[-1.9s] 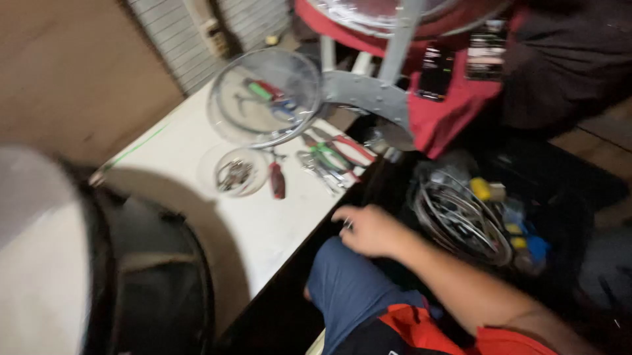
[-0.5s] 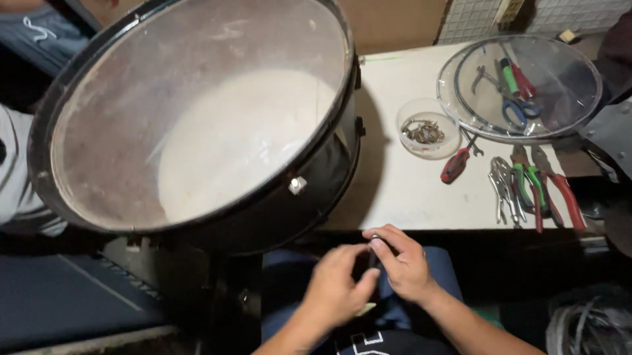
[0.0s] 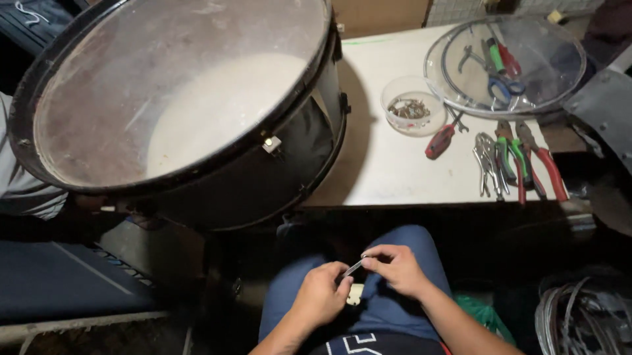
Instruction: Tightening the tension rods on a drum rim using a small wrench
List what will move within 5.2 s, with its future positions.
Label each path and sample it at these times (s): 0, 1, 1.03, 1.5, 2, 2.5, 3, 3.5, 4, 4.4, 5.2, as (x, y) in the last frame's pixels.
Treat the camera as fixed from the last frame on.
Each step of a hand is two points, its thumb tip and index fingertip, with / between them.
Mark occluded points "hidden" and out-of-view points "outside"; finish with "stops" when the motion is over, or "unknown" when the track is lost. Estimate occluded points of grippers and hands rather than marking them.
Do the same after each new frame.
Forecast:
small silver combination wrench: (353, 268) (358, 271) (358, 271) (356, 270) (360, 274) (291, 238) (244, 158) (248, 155) (248, 162) (276, 175) (335, 147)
left hand: (350, 279)/(350, 276) (357, 276)/(362, 276) (358, 277)/(362, 276) (270, 239)/(269, 234) (357, 281)/(360, 282) (289, 245)/(294, 234) (229, 173)/(243, 157) (235, 173)/(251, 153) (234, 191)/(239, 160) (286, 203)/(286, 174) (349, 181)/(359, 146)
right hand: (364, 262)/(363, 258) (360, 261)/(356, 255) (360, 261)/(356, 255) (365, 256)/(362, 253) (368, 264)/(363, 259) (354, 261)/(351, 260) (286, 167)/(280, 144) (278, 152)/(273, 141) (280, 153)/(272, 146) (282, 155)/(273, 147) (283, 156)/(277, 145)

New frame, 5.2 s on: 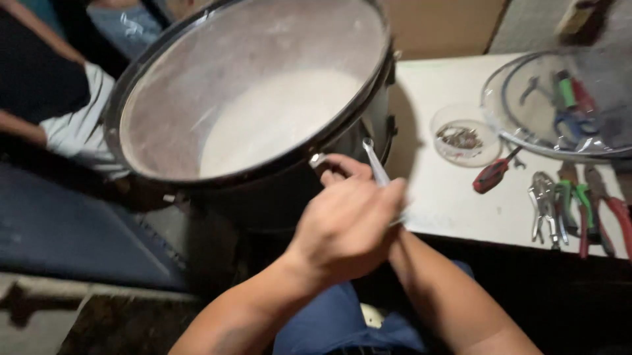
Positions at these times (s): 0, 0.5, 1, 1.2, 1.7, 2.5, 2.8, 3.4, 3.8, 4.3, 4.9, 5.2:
small silver combination wrench: (382, 177) (282, 185) (282, 181) (280, 178) (278, 179) (279, 179) (280, 179) (278, 179) (284, 182) (315, 195) (329, 156) (303, 197)
left hand: (392, 213)/(407, 180) (266, 202)/(269, 191) (266, 196)/(270, 187) (261, 189)/(263, 181) (266, 187)/(264, 179) (261, 187)/(262, 177) (260, 186)/(262, 177) (256, 184)/(261, 177) (264, 191)/(266, 182) (324, 232)/(321, 210) (386, 138)/(384, 139) (297, 204)/(311, 211)
right hand: (328, 174)/(324, 163) (323, 173)/(321, 160) (322, 173)/(321, 161) (323, 173)/(323, 161) (323, 174)/(322, 163) (318, 169)/(309, 156) (319, 171)/(311, 159) (317, 173)/(313, 165) (320, 173)/(316, 163) (328, 170)/(322, 163) (316, 178)/(322, 163) (319, 177)/(320, 164)

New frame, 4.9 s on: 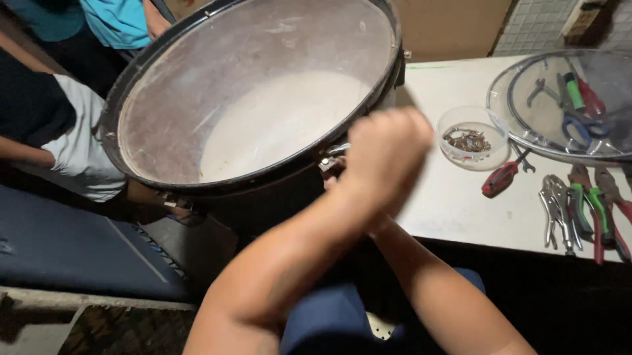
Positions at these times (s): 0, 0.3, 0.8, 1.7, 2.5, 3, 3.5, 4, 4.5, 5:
small silver combination wrench: (343, 149) (319, 191) (291, 176) hidden (294, 178) (333, 193) (312, 186) (290, 178) (290, 175) (359, 155)
left hand: (404, 129)/(402, 130) (313, 198)/(327, 206) (269, 184)/(272, 179) (431, 119)/(423, 121) (276, 188)/(279, 182) (347, 233)/(343, 205) (394, 97)/(396, 104) (268, 191)/(270, 181) (268, 183)/(271, 180) (407, 165)/(404, 167)

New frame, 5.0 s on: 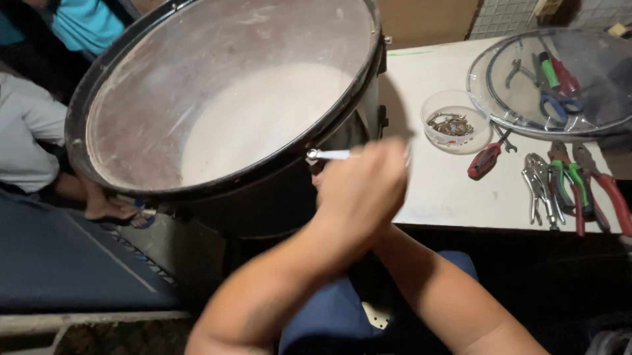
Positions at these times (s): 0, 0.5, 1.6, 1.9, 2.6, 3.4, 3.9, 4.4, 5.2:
small silver combination wrench: (344, 155) (339, 195) (272, 179) (275, 183) (276, 182) (277, 180) (330, 159) (359, 138) (283, 178)
left hand: (393, 162)/(389, 164) (333, 218)/(344, 203) (247, 185)/(251, 183) (250, 184)/(257, 188) (367, 92)/(366, 98) (253, 190)/(257, 185) (402, 148)/(396, 160) (360, 161)/(364, 130) (262, 194)/(264, 187)
right hand: (314, 182)/(316, 167) (321, 180)/(322, 164) (317, 177)/(317, 168) (317, 174)/(318, 167) (340, 174)/(350, 185) (320, 178)/(321, 168) (332, 195)/(331, 193) (332, 177)/(323, 169) (322, 170)/(324, 163)

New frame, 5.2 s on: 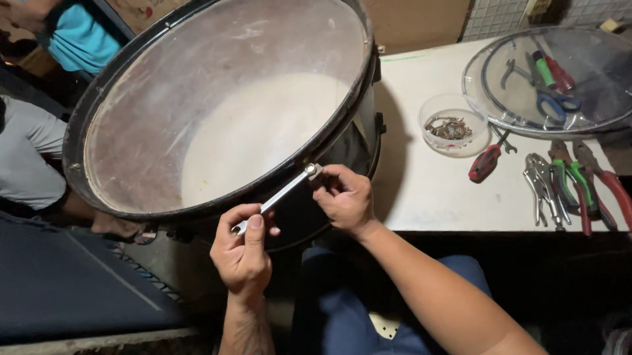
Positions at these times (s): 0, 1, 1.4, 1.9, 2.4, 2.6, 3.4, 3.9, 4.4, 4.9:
small silver combination wrench: (276, 198) (312, 207) (303, 202) (291, 196) (280, 201) (276, 203) (334, 194) (378, 119) (279, 198) (278, 199)
left hand: (255, 217)/(257, 209) (311, 248)/(316, 228) (363, 107)/(359, 114) (268, 206)/(267, 201) (260, 218)/(263, 217) (257, 219)/(262, 217) (358, 227)/(363, 208) (365, 129)/(364, 139) (258, 216)/(260, 213) (255, 222)/(263, 208)
right hand: (317, 185)/(319, 178) (318, 186)/(315, 178) (332, 197)/(332, 180) (318, 188)/(318, 180) (317, 184)/(318, 180) (317, 186)/(317, 180) (317, 187)/(318, 176) (320, 195)/(324, 191) (313, 186)/(315, 180) (312, 185)/(317, 182)

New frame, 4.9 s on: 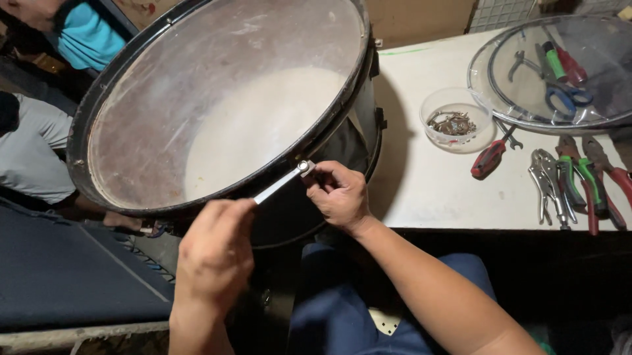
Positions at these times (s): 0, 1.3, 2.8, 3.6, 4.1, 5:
small silver combination wrench: (269, 192) (278, 193) (312, 167) (276, 191) (266, 187) (310, 203)
left hand: (245, 216)/(253, 201) (260, 223)/(259, 225) (385, 156)/(404, 147) (253, 208)/(246, 214) (244, 207)/(249, 200) (316, 239)/(316, 234)

